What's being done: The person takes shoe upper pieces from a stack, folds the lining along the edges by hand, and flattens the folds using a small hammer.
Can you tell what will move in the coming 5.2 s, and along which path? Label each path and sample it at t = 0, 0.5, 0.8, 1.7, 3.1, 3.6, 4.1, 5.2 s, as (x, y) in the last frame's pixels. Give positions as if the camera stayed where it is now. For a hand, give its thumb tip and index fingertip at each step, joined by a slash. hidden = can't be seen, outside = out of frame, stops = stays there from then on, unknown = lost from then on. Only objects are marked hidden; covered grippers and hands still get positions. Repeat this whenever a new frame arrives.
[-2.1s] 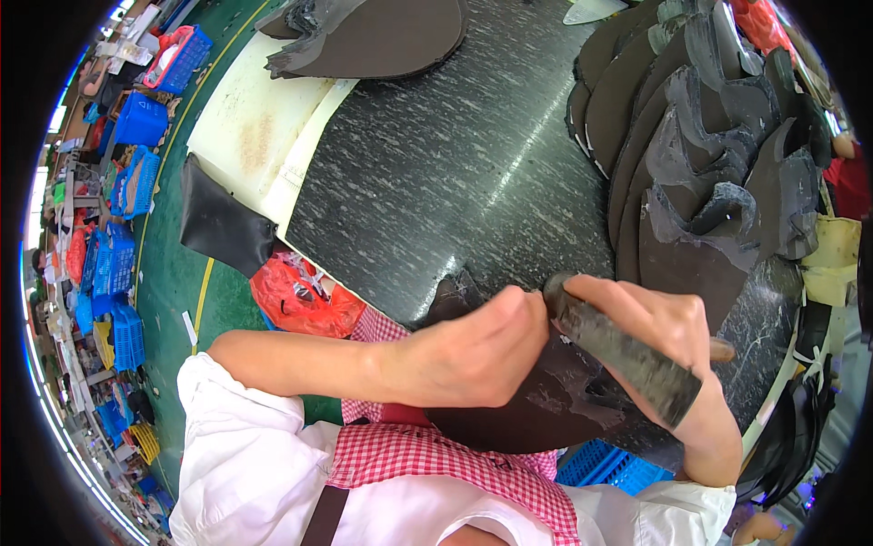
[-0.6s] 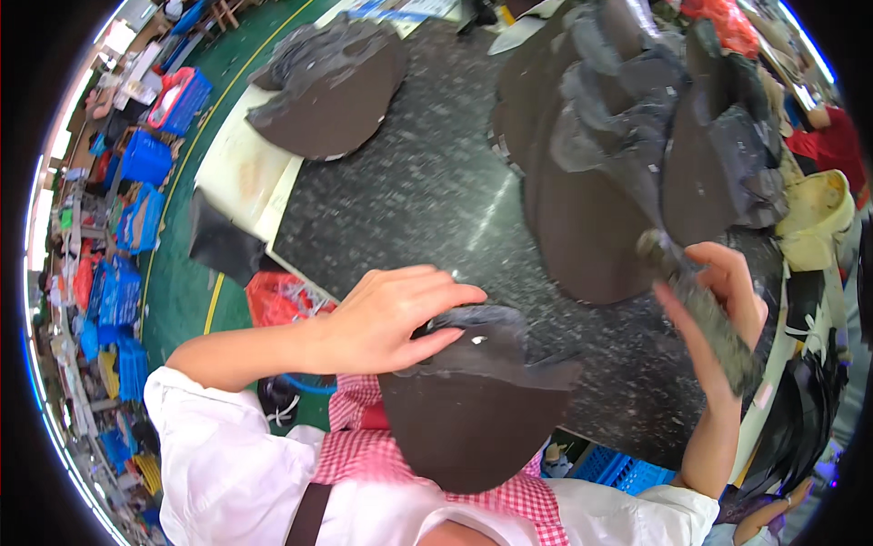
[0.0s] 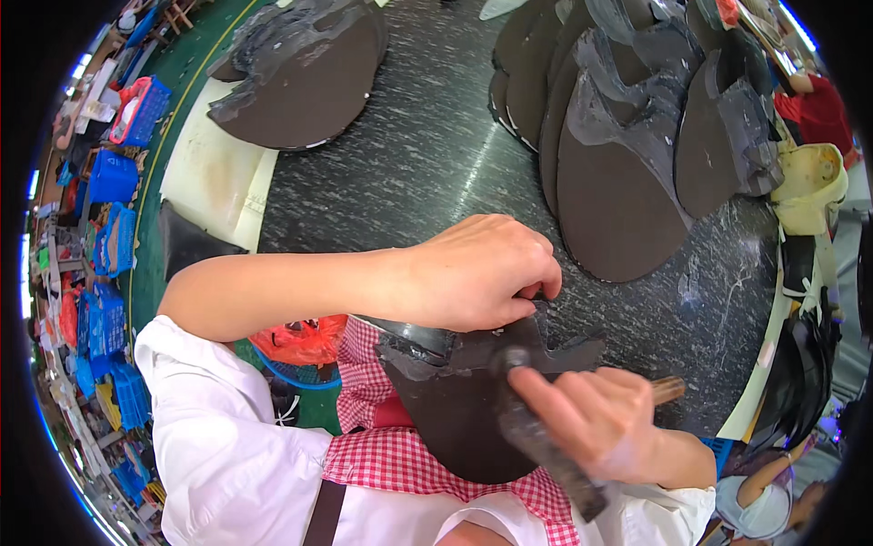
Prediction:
small metal hammer with wooden handle: (548, 437) (640, 372) (636, 355) (620, 351) (653, 310) (634, 300) (616, 301) (696, 280)
dark brown shoe upper piece: (471, 403) (490, 398) (492, 399) (494, 392) (494, 398) (489, 369) (491, 369) (351, 156)
left hand: (521, 313)/(540, 292) (502, 312)/(525, 304) (504, 314)/(525, 303) (489, 320)/(514, 294) (462, 341)/(482, 313) (500, 293)/(518, 274) (480, 302)/(498, 275) (302, 114)/(309, 94)
right hand: (539, 410)/(522, 375) (591, 366)/(600, 323) (577, 344)/(589, 313) (572, 342)/(575, 300) (594, 295)/(603, 258) (576, 296)/(580, 261) (561, 304)/(559, 270) (661, 248)/(674, 220)

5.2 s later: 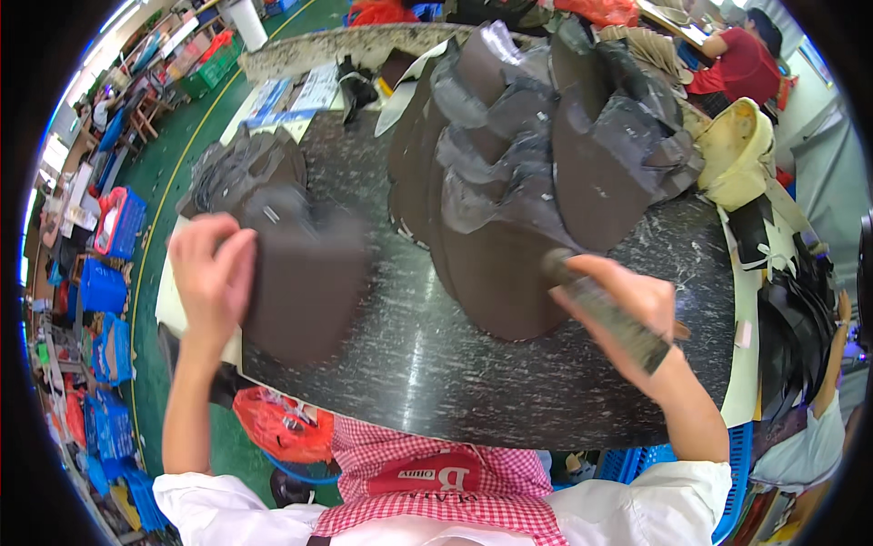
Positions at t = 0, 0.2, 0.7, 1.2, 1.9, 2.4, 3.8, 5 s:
small metal hammer with wooden handle: (610, 311) (662, 273) (630, 50) (631, 40) (640, 98) (582, 87) (608, 266) (549, 415)
dark brown shoe upper piece: (300, 280) (271, 197) stops
dark brown shoe upper piece: (607, 175) (607, 175) (602, 183) (614, 177) (594, 163) (612, 183) (518, 452) (428, 439)
left hand: (253, 255)/(254, 240) (456, 198)/(484, 172) (612, 130)/(599, 79) (617, 133)/(603, 105) (598, 231)/(609, 217) (588, 323)/(626, 301) (504, 439)/(548, 373) (430, 386)/(448, 365)
right hand: (568, 294)/(571, 266) (629, 258)/(640, 237) (594, 71)/(632, 56) (633, 68)/(634, 42) (591, 138)/(585, 84) (557, 133)/(574, 92) (599, 260)/(590, 235) (509, 424)/(498, 380)

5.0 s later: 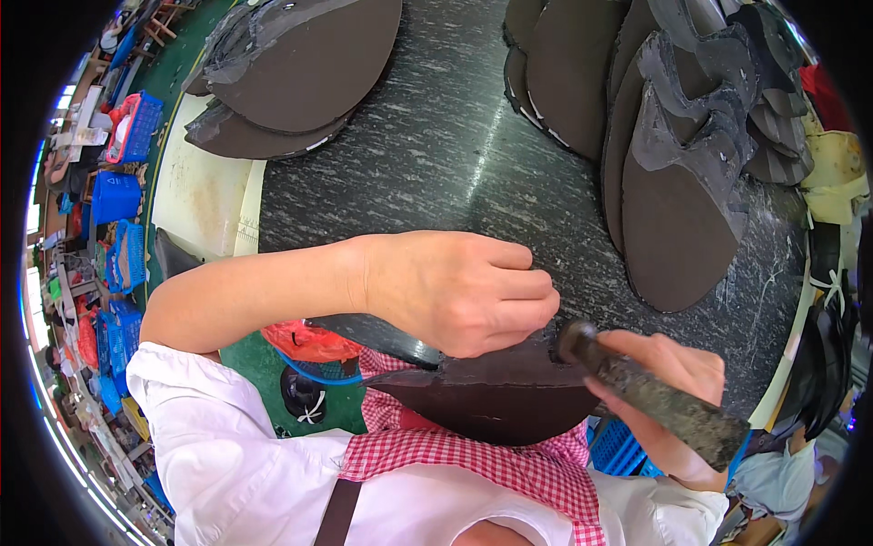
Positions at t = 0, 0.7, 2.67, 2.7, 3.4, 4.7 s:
small metal hammer with wooden handle: (652, 393) (669, 352) (612, 350) (611, 349) (687, 334) (641, 308)
dark brown shoe upper piece: (498, 393) (504, 393) (517, 387) (514, 383) (510, 374) (512, 386)
left hand: (507, 322)/(539, 302) (500, 323)/(512, 310) (462, 336)/(483, 310) (461, 337)/(481, 312) (459, 315)/(477, 293) (491, 314)/(500, 294)
right hand: (601, 391)/(604, 337) (604, 349)/(611, 289) (558, 341)/(552, 296) (557, 339)/(547, 294) (608, 330)/(623, 280) (577, 308)/(583, 275)

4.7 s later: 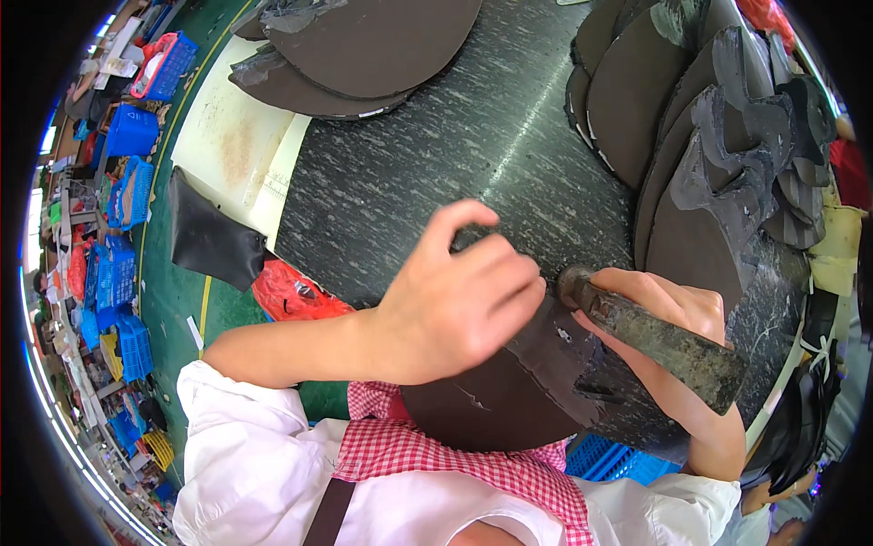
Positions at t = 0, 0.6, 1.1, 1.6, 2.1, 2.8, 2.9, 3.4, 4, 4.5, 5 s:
small metal hammer with wooden handle: (652, 336) (587, 317) (736, 164) (755, 186) (617, 398) (658, 387) (646, 377) (646, 371) (629, 368) (623, 364) (680, 355)
dark brown shoe upper piece: (511, 389) (497, 389) (350, 55) stops
dark brown shoe upper piece: (696, 232) (696, 232) (689, 266) (570, 436) (504, 410) (517, 396) (516, 395) (521, 399) (524, 403) (526, 395) (518, 383)
left hand: (509, 315)/(523, 298) (473, 313)/(481, 315) (651, 241)/(700, 193) (506, 466)/(562, 440) (504, 328)/(525, 309) (518, 316)/(547, 307) (519, 317)/(548, 310) (506, 329)/(534, 313) (502, 340)/(532, 316) (478, 343)/(503, 320) (476, 327)/(500, 307)
right hand: (593, 325)/(606, 295) (566, 314)/(584, 295) (717, 167)/(729, 148) (728, 172)/(732, 154) (577, 406)/(578, 345) (610, 365)/(622, 319) (597, 366)/(605, 318) (596, 354)/(603, 299) (586, 340)/(589, 297) (580, 337)/(573, 287) (619, 338)/(635, 301)

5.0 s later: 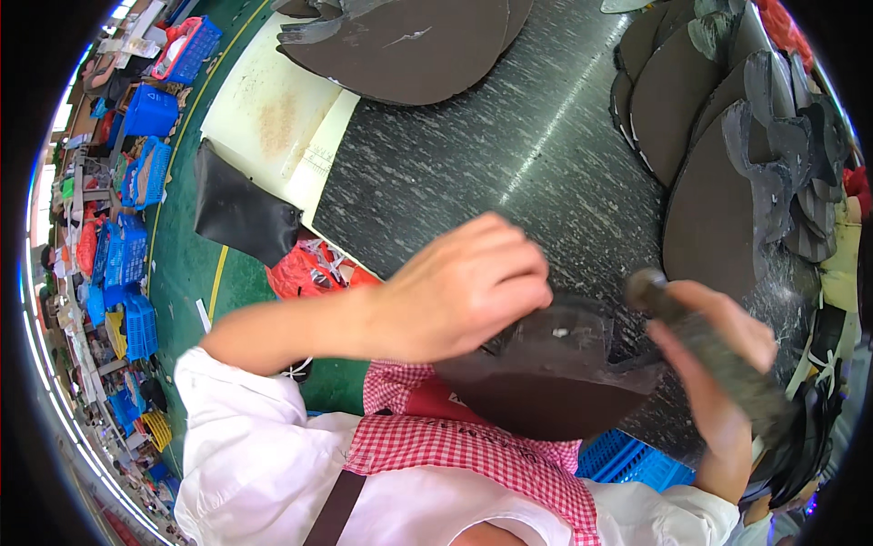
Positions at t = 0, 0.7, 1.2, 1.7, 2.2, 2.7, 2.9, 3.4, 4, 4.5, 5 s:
small metal hammer with wooden handle: (709, 352) (681, 348) (679, 339) (676, 339) (665, 345) (663, 330) (608, 332) (807, 118) (794, 215) (822, 165) (802, 351)
dark brown shoe upper piece: (552, 375) (545, 382) (548, 392) (548, 385) (560, 389) (555, 383) (550, 385) (385, 46) stops
dark brown shoe upper piece: (716, 212) (716, 212) (716, 212) (716, 212) (716, 212) (716, 212) (716, 212) (720, 247) (577, 361) (579, 385) (538, 386)
dark brown shoe upper piece: hidden hidden hidden hidden hidden hidden hidden hidden (580, 209) (609, 221) (725, 165)
left hand: (512, 316)/(539, 298) (544, 305)/(567, 296) (539, 324)/(560, 309) (538, 328)/(562, 292) (528, 345)/(543, 323) (527, 346)/(547, 329) (502, 345)/(532, 331) (747, 197)/(784, 167) (582, 318)/(626, 270) (532, 445)/(581, 459) (523, 339)/(552, 297)
right hand: (651, 334)/(670, 297) (629, 326)/(641, 294) (627, 323)/(639, 285) (620, 329)/(632, 298) (613, 349)/(620, 288) (629, 314)/(631, 286) (595, 315)/(610, 292) (772, 115)/(782, 122) (751, 174)/(761, 175) (758, 147)/(765, 113) (755, 323)/(775, 283)

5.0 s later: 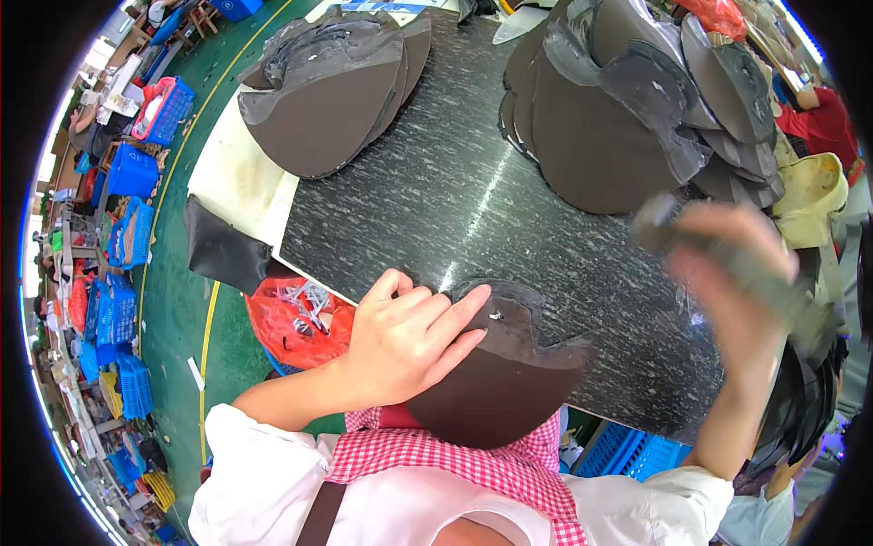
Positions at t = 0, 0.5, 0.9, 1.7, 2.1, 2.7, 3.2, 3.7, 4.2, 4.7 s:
small metal hammer with wooden handle: (737, 273) (578, 412) (623, 379) (622, 359) (619, 356) (606, 344) (596, 324) (582, 323) (664, 318) (628, 322)
dark brown shoe upper piece: (491, 375) (474, 373) (487, 372) (487, 369) (495, 377) (496, 368) (503, 372) (511, 373) (488, 371) (526, 381)
left hand: (467, 333)/(482, 290) (526, 307)/(539, 296) (509, 305)/(524, 295) (507, 312)/(528, 295) (493, 315)/(520, 306) (472, 312)/(497, 285) (466, 327)/(498, 295) (453, 326)/(476, 306) (503, 299)/(529, 284) (490, 328)/(510, 312)
right hand: (676, 264)/(682, 220) (563, 390)/(545, 344) (571, 376)/(583, 340) (570, 358)/(580, 322) (576, 351)/(574, 295) (566, 336)/(557, 285) (553, 331)/(541, 280) (532, 322)/(531, 280) (602, 315)/(608, 277) (572, 329)/(571, 290)

